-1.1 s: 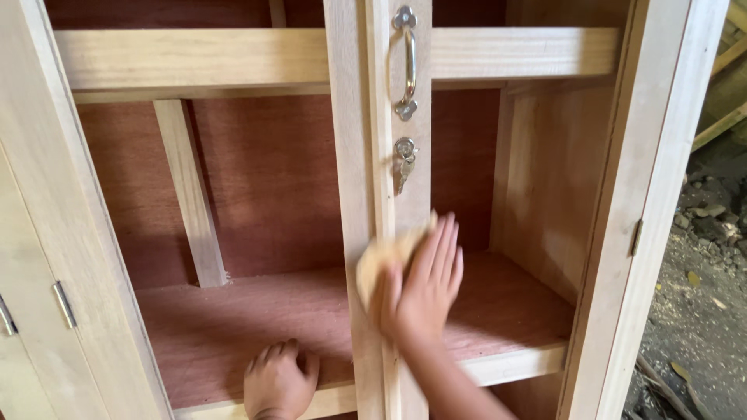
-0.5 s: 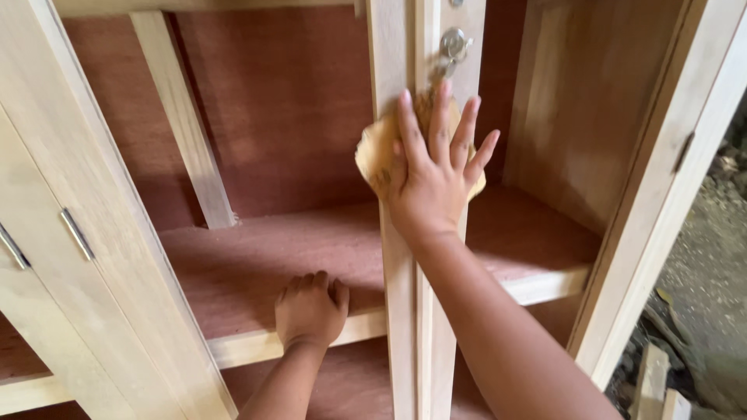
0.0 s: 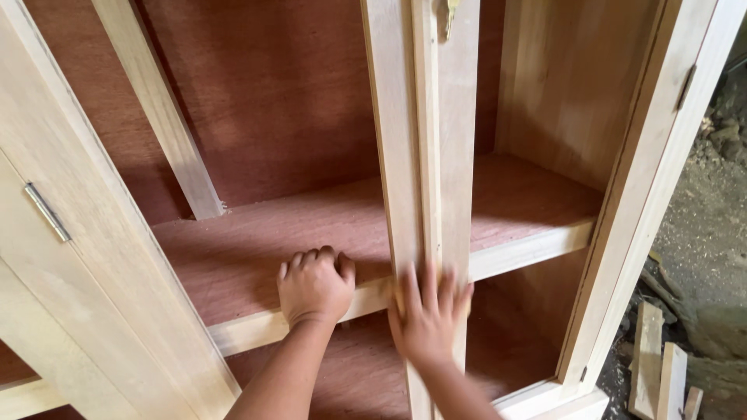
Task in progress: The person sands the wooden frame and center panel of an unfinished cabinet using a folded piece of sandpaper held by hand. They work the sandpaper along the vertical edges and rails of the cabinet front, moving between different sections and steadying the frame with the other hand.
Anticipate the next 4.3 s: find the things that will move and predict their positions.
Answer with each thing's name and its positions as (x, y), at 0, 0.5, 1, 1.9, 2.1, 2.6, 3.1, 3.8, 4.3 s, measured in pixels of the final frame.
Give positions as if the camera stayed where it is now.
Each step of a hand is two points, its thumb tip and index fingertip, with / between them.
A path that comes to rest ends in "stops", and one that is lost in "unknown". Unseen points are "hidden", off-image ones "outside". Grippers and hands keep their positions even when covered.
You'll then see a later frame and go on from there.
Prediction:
folded yellow sandpaper: (432, 301) (420, 203) (421, 116) (424, 215) (427, 304) (420, 254) (417, 64) (401, 83) (418, 233)
left hand: (341, 256)/(332, 266) (340, 253)/(332, 266) (339, 251)/(330, 266) (335, 254)/(329, 266) (334, 254)/(325, 262) (330, 256)/(321, 266) (327, 258)/(319, 270) (322, 258)/(315, 271) (312, 241)/(306, 260)
right hand: (392, 298)/(409, 265) (393, 214)/(405, 160) (388, 141)/(401, 71) (388, 231)/(401, 180) (387, 320)/(404, 276) (388, 263)/(403, 218) (422, 85)/(468, 36) (387, 85)/(405, 26) (400, 246)/(399, 204)

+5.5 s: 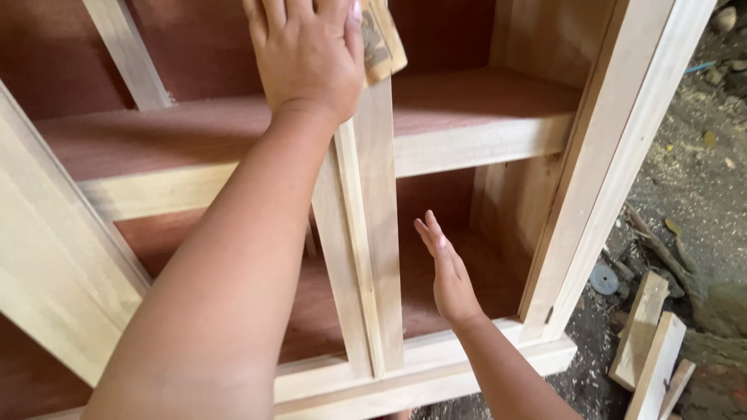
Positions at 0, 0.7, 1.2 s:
folded yellow sandpaper: (364, 37) (371, 349) (330, 83)
left hand: (347, 31)/outside (392, 350)/(391, 326) (377, 91)/(333, 35)
right hand: (440, 235)/(430, 212) (446, 256)/(411, 250) (448, 247)/(419, 243)

